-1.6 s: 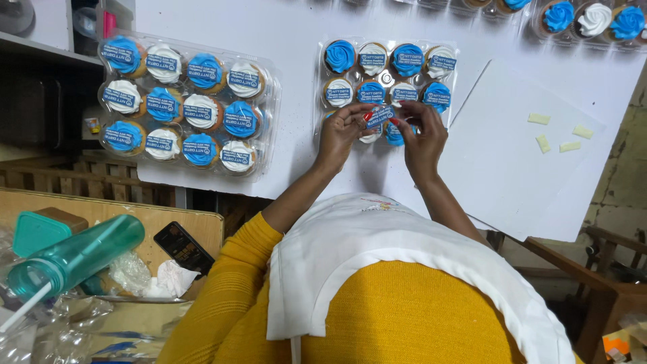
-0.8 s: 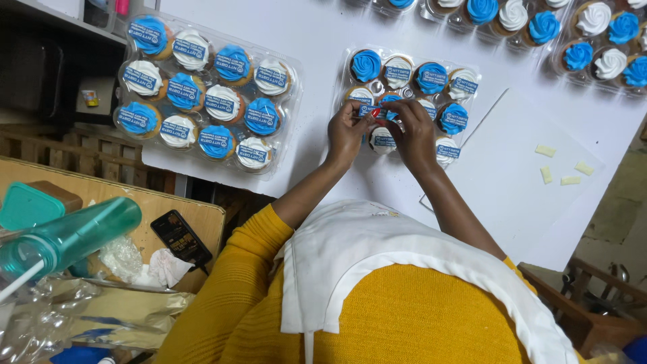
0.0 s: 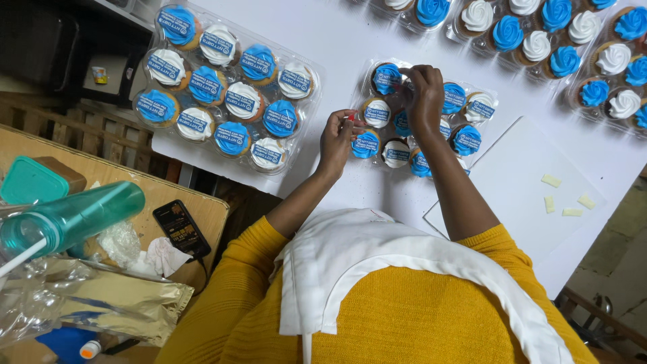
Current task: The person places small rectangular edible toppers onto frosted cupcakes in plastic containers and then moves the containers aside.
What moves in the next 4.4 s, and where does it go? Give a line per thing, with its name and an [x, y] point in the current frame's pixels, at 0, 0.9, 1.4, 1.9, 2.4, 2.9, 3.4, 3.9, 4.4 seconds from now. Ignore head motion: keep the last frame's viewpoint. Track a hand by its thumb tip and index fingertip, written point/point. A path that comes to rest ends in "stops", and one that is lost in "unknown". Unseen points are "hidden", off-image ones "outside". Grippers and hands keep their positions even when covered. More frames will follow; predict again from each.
clear plastic lid: hidden hidden hidden outside [509, 350] [453, 335] [420, 324] [426, 351] outside
stack of clear plastic lids: [35, 298] [35, 298] outside outside outside outside [427, 350] outside outside
left hand: [350, 118]/[355, 113] [276, 229]/[269, 228] [57, 263]/[14, 269] outside [322, 310]/[322, 300] [412, 303]/[399, 318] [407, 290]/[380, 301] [428, 359]/[419, 340] outside/[489, 362]
right hand: [404, 87]/[402, 68] [429, 156]/[434, 174] [419, 165]/[415, 176] [421, 166]/[428, 173] outside outside/[627, 348] [562, 341]/[567, 339] outside outside

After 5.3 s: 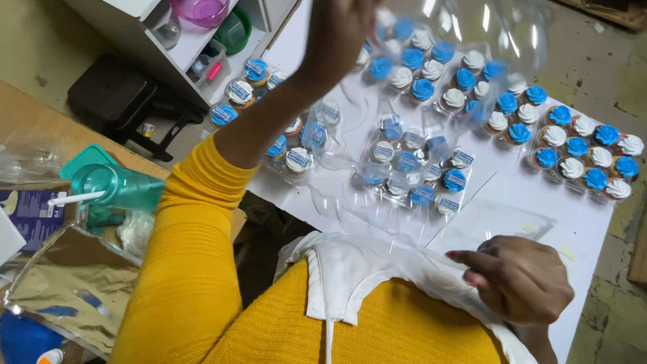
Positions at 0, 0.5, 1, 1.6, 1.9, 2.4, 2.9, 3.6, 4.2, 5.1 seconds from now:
blue printed rectangular topper: [391, 127] [391, 127] [391, 127] [391, 127] [391, 127] [391, 127] [391, 127] [391, 127] [413, 123] [416, 129]
clear tray of cupcakes with toppers: [414, 168] [414, 168] [414, 168] [414, 168] [414, 168] [414, 168] [428, 167] [426, 168] [422, 173] [430, 171]
clear plastic lid: [389, 192] [476, 195] [517, 197] [496, 178] [480, 160] [442, 158] [434, 161] [431, 162] [426, 169] [435, 166]
stack of clear plastic lids: [455, 56] outside outside hidden hidden hidden hidden hidden hidden hidden
left hand: outside/[368, 9] outside [18, 245]/[14, 227] [357, 118]/[365, 70] [412, 137]/[404, 97] [403, 163]/[384, 132] [399, 164]/[382, 134] [398, 166]/[383, 137] [398, 168]/[382, 139] [406, 174]/[384, 149]

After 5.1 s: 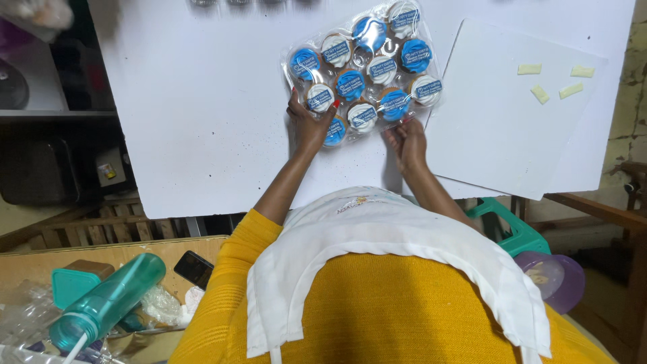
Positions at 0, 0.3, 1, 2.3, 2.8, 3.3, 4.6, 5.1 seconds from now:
blue printed rectangular topper: [305, 64] [311, 74] [317, 75] [308, 144] [308, 143] [307, 149] [260, 139] [247, 123]
clear tray of cupcakes with toppers: [365, 75] [371, 79] [374, 78] [359, 113] [361, 112] [354, 107] [204, 117] [190, 101]
clear plastic lid: [365, 73] [370, 77] [374, 76] [357, 110] [360, 109] [354, 105] [203, 116] [188, 99]
left hand: [336, 107]/[296, 89] [345, 111]/[298, 92] [309, 59]/[310, 42] [303, 117]/[308, 106] [335, 60]/[332, 59] [309, 63]/[311, 64] [254, 152]/[250, 151] [238, 135]/[236, 139]
right hand: [408, 119]/[404, 116] [363, 141]/[365, 138] [408, 138]/[411, 132] [399, 153]/[398, 139] [399, 156]/[398, 148] [396, 155]/[394, 150] [372, 160]/[361, 148] [380, 161]/[371, 150]

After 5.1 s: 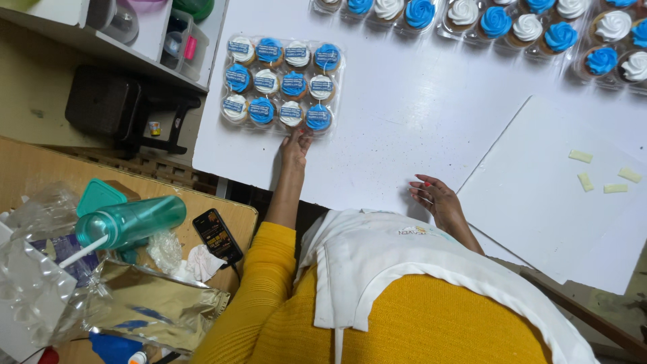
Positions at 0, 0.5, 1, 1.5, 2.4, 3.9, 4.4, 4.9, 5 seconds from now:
clear tray of swirl-frosted cupcakes: [617, 40] [617, 40] [617, 40] outside outside [438, 120] stops
bunch of cream rectangular toppers: [611, 183] [611, 183] [611, 183] [611, 183] hidden hidden outside outside outside
left hand: [302, 128]/[298, 131] [322, 140]/[320, 145] [548, 94]/[551, 94] [567, 67]/[586, 71] [563, 97]/[587, 103] [387, 108]/[385, 93] [448, 102]/[445, 81] [565, 167]/[573, 149] [561, 169]/[572, 151]
right hand: [427, 187]/[420, 176] [506, 182]/[497, 170] outside/[646, 109] outside [640, 185]/[644, 181] [611, 173]/outside [629, 181]/outside [631, 184]/outside [631, 191]/outside

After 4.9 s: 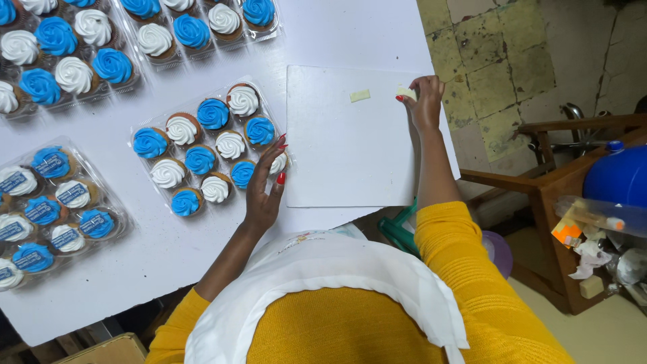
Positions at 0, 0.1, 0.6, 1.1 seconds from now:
bunch of cream rectangular toppers: [406, 93] [413, 99] [429, 117] [291, 197]
left hand: [280, 174]/[282, 147] [282, 173]/[285, 147] [292, 173]/[301, 154] [288, 176]/[305, 179]
right hand: [403, 95]/[413, 89] [407, 100]/[421, 96] [426, 111]/[436, 109] [280, 205]/[282, 197]

